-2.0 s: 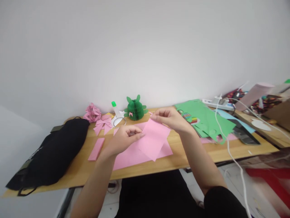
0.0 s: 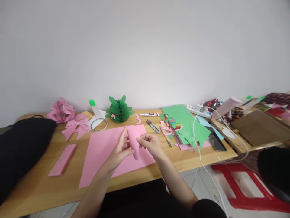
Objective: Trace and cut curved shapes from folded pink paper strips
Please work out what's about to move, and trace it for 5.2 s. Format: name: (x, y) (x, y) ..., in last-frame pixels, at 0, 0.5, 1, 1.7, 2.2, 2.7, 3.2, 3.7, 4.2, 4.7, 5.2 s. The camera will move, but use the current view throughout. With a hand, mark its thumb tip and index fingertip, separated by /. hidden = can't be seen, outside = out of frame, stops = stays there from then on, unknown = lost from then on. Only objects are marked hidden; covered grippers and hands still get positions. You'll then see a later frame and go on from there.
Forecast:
pink paper strip: (136, 139) (130, 141) (133, 144) (133, 144) (133, 145) (133, 144) (133, 145) (134, 145) (142, 139) (129, 131) (127, 113)
small pink paper remnant: hidden hidden (118, 143) (118, 152) (117, 157) (117, 158) (117, 158) (117, 158) (119, 151) stops
left hand: (135, 148)/(125, 126) (139, 148)/(128, 128) (124, 146)/(123, 138) (120, 141)/(125, 139) (121, 141)/(125, 138) (120, 142)/(125, 138) (120, 142)/(124, 138) (121, 143)/(125, 138) (124, 136)/(127, 136) (125, 127)/(119, 138) (117, 107)/(122, 121)
right hand: (135, 139)/(139, 142) (127, 139)/(133, 143) (136, 137)/(142, 141) (135, 138)/(139, 139) (136, 138)/(139, 140) (135, 138)/(140, 142) (135, 140)/(142, 146) (137, 147)/(143, 151) (146, 137)/(153, 144) (135, 123)/(141, 133) (128, 111)/(136, 119)

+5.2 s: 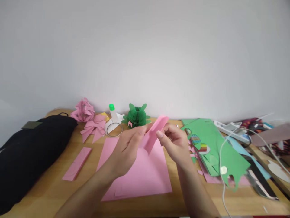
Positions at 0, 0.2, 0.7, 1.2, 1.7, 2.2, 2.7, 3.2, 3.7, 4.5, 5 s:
pink paper strip: (154, 133) (160, 124) (156, 135) (156, 140) (156, 148) (157, 152) (157, 152) (157, 153) (157, 153) (157, 152) (161, 154)
left hand: (144, 126)/(147, 142) (148, 121)/(160, 123) (155, 128)/(159, 125) (156, 129)/(157, 130) (152, 128)/(159, 129) (155, 133)/(161, 133) (154, 132)/(156, 137) (154, 132)/(156, 137) (154, 133)/(156, 139) (154, 129)/(157, 135) (145, 122)/(150, 125)
right hand: (156, 132)/(163, 142) (159, 129)/(164, 137) (162, 130)/(166, 143) (160, 128)/(163, 133) (160, 133)/(161, 138) (164, 132)/(164, 134) (165, 132)/(164, 134) (165, 132)/(164, 136) (165, 132)/(164, 136) (164, 133)/(163, 138) (167, 131)/(167, 138)

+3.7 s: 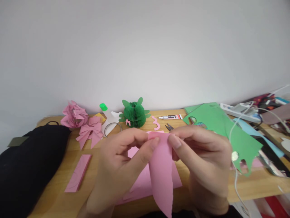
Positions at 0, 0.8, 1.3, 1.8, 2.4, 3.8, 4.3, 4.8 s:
pink paper strip: (161, 172) (162, 172) (167, 172) (164, 170) (164, 170) (150, 162) (150, 158) (149, 157)
left hand: (155, 139)/(158, 148) (153, 136)/(159, 144) (140, 128)/(148, 132) (149, 131)/(153, 134) (147, 129)/(156, 133) (160, 135)/(162, 146) (154, 132)/(157, 145) (153, 130)/(156, 138)
right hand: (170, 138)/(168, 144) (168, 139)/(168, 148) (172, 135)/(172, 147) (171, 137)/(173, 148) (171, 135)/(173, 147) (166, 141)/(171, 151) (165, 139)/(171, 151) (164, 138)/(169, 149)

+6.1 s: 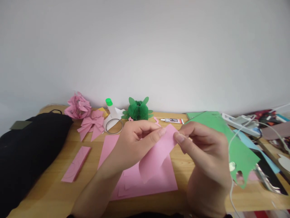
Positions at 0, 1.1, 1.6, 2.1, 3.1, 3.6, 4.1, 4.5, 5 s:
pink paper strip: (157, 154) (166, 147) (165, 143) (157, 147) (170, 136) (171, 133) (172, 136) (169, 139) (168, 136)
left hand: (165, 131)/(163, 144) (170, 137)/(168, 149) (162, 131)/(163, 140) (163, 130)/(162, 141) (161, 129)/(161, 139) (160, 128)/(163, 133) (158, 132)/(162, 139) (157, 135)/(162, 141) (153, 134)/(159, 141)
right hand: (175, 134)/(181, 147) (185, 130)/(189, 144) (187, 127)/(189, 139) (175, 130)/(180, 143) (192, 124)/(193, 135) (192, 125)/(192, 133) (178, 134)/(177, 132) (174, 133)/(171, 140) (207, 123)/(210, 129)

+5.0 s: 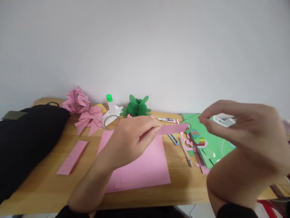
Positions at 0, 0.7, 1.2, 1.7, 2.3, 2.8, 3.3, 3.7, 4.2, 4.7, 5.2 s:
pink paper strip: (167, 129) (166, 134) (198, 134) (154, 169) (146, 163) stops
wavy pink paper template: (155, 124) (155, 124) (155, 124) (155, 124) (154, 125) (154, 168) (143, 165) stops
left hand: (153, 128)/(158, 134) (155, 128)/(164, 133) (154, 136)/(160, 146) (153, 165)/(152, 160) (140, 164)/(143, 158) (135, 163)/(137, 151) (137, 161)/(139, 158) (136, 161)/(139, 159) (138, 164)/(141, 159) (135, 171)/(142, 163) (135, 173)/(142, 163)
right hand: (200, 119)/(202, 124) (180, 124)/(181, 131) (233, 126)/(237, 134) (157, 152)/(155, 154) (152, 123)/(155, 121) (156, 162)/(158, 168) (147, 166)/(147, 172) (147, 164)/(147, 169) (146, 165)/(147, 170) (151, 184)/(148, 171) (148, 189)/(146, 175)

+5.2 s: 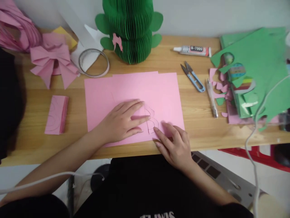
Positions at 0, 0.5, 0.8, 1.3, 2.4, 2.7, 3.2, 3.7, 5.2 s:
left hand: (141, 128)/(149, 118) (141, 129)/(148, 117) (141, 128)/(148, 117) (142, 130)/(149, 117) (142, 131)/(149, 117) (142, 132)/(148, 117) (142, 131)/(149, 117) (142, 131)/(149, 117) (141, 147)/(152, 126)

